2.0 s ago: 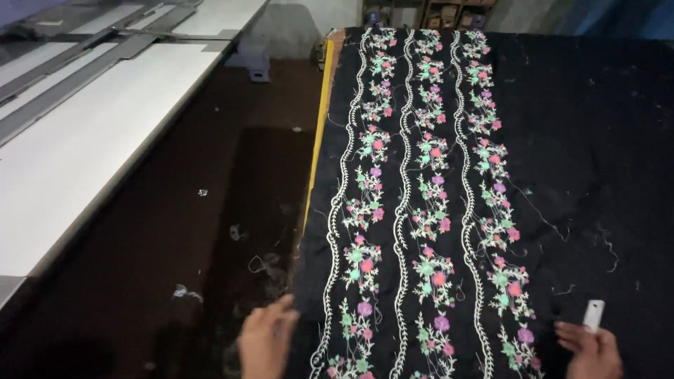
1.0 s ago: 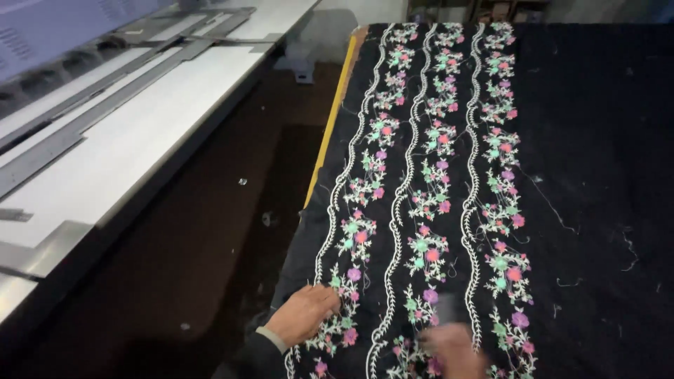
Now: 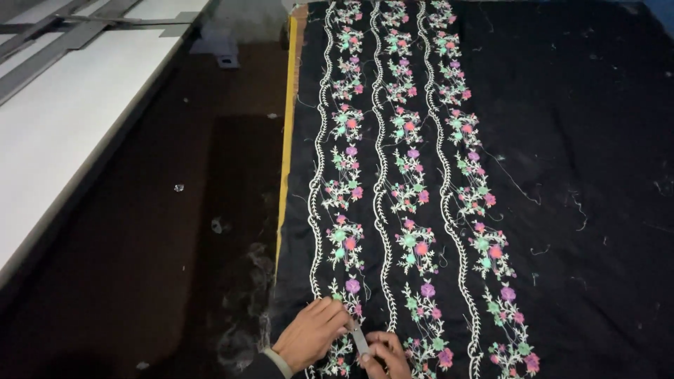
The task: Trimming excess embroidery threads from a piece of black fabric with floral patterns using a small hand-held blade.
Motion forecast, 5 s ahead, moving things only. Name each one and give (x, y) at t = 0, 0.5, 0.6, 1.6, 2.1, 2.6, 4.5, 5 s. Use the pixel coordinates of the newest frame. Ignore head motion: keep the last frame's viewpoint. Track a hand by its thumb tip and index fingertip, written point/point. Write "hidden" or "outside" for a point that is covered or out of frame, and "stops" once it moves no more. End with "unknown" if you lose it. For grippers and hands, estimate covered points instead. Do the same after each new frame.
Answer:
small metal blade: (359, 340) (396, 366) (484, 336) (568, 304) hidden hidden outside (530, 375)
left hand: (348, 326)/(346, 328) (359, 365)/(372, 326) (347, 350)/(342, 349) (507, 331)/(518, 331) (513, 334)/(513, 333) (492, 292)/(491, 292) outside outside
right hand: (365, 354)/(361, 363) outside (484, 357)/(484, 345) (571, 317)/(555, 304) unknown

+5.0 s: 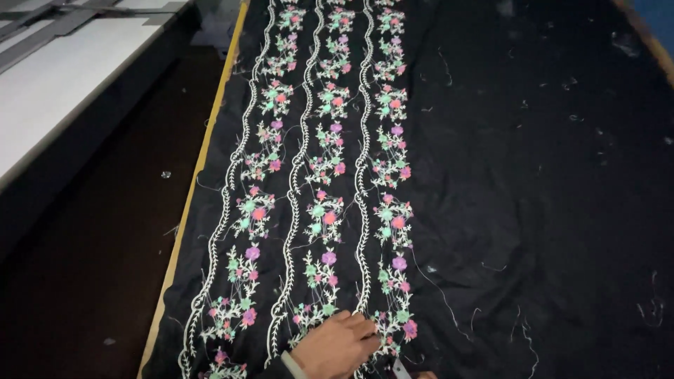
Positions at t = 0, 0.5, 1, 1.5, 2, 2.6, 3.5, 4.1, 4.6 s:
small metal blade: (440, 339) (422, 328) (403, 318) (402, 312) (375, 331) (355, 313) (392, 277) (372, 304) (359, 283)
left hand: (362, 353)/(371, 348) (361, 320)/(365, 324) (360, 309)/(369, 303) (365, 322)/(367, 324) (366, 322)/(364, 322) (336, 283)/(340, 290) (341, 290)/(346, 299) (340, 273)/(340, 284) (335, 283)/(339, 289)

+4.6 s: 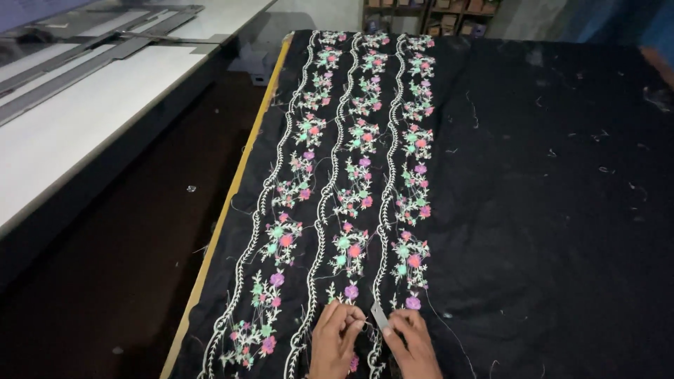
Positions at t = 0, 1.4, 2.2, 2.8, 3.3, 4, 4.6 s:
small metal blade: (380, 318) (359, 341) (363, 342) (365, 343) outside outside (340, 352)
left hand: (360, 316)/(362, 323) (300, 343)/(305, 342) (292, 355)/(297, 351) (294, 363)/(304, 346) (296, 365)/(291, 360) (301, 364)/(305, 357) (302, 354)/(299, 358)
right hand: (384, 324)/(385, 336) (356, 351)/(351, 360) (360, 352)/(353, 360) (364, 354)/(355, 362) outside outside (338, 358)/(331, 356)

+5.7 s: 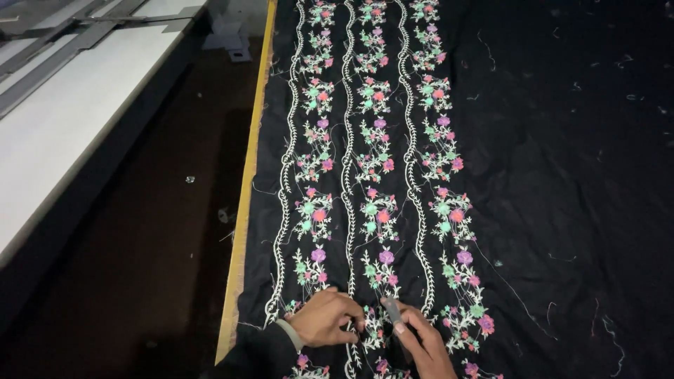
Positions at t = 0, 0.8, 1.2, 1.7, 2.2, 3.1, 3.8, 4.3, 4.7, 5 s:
small metal blade: (393, 312) (405, 327) (402, 360) (383, 370) (389, 333) hidden (386, 278) (368, 319) (365, 298) (367, 298)
left hand: (357, 337)/(358, 330) (357, 353)/(355, 357) (364, 357)/(363, 355) (367, 364)/(362, 365) (333, 310)/(338, 315) (332, 307)/(333, 311) (346, 309)/(350, 309) (350, 310)/(349, 313) (335, 292)/(335, 301) (325, 283)/(328, 289)
right hand: (395, 318)/(393, 333) (406, 341)/(397, 348) (407, 370)/(403, 373) outside/(395, 375) (391, 345)/(388, 362) (362, 280)/(355, 284) (392, 286)/(391, 301) (378, 322)/(380, 336) (371, 307)/(371, 321) (374, 304)/(378, 317)

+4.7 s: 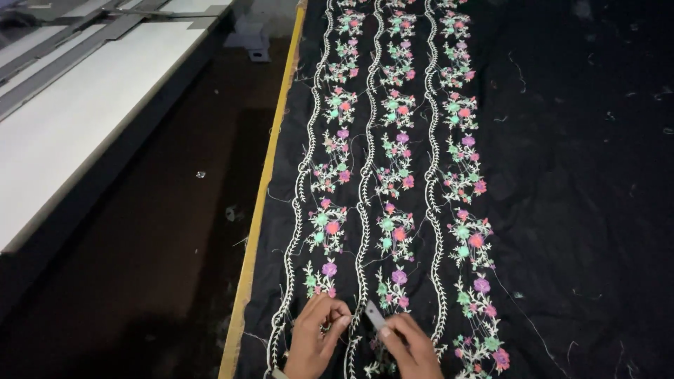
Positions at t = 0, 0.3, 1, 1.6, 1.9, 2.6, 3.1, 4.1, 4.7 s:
small metal blade: (376, 318) (378, 318) (403, 288) (354, 296) (379, 298) (383, 293) (324, 338) (284, 315) (305, 283)
left hand: (348, 310)/(348, 320) (338, 301)/(342, 307) (345, 300)/(345, 305) (337, 291)/(340, 298) (231, 284)/(236, 280) (143, 326)/(150, 313) (280, 357)/(278, 357) (249, 336)/(255, 348) (276, 290)/(289, 280)
right hand: (382, 328)/(381, 342) (385, 325)/(388, 339) (409, 297)/(400, 304) (364, 305)/(370, 311) (385, 303)/(380, 322) (389, 305)/(384, 315) (327, 348)/(319, 358) (292, 327)/(290, 337) (306, 291)/(303, 291)

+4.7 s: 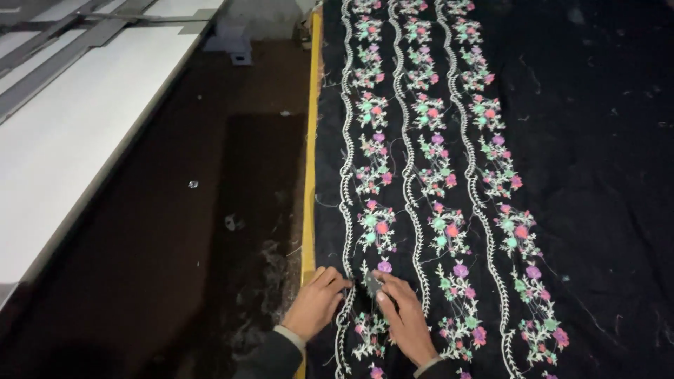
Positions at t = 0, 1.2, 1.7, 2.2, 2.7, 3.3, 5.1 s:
small metal blade: (374, 285) (362, 326) (380, 316) (356, 280) (426, 279) (426, 285) hidden
left hand: (339, 295)/(351, 284) (344, 293)/(337, 301) (322, 274)/(317, 285) (295, 269)/(294, 281) (344, 324)/(347, 316) (268, 297)/(271, 283) unknown
right hand: (379, 293)/(370, 293) (367, 332)/(371, 352) (385, 325)/(393, 344) (360, 291)/(360, 302) (427, 290)/(420, 303) (432, 296)/(423, 302) unknown

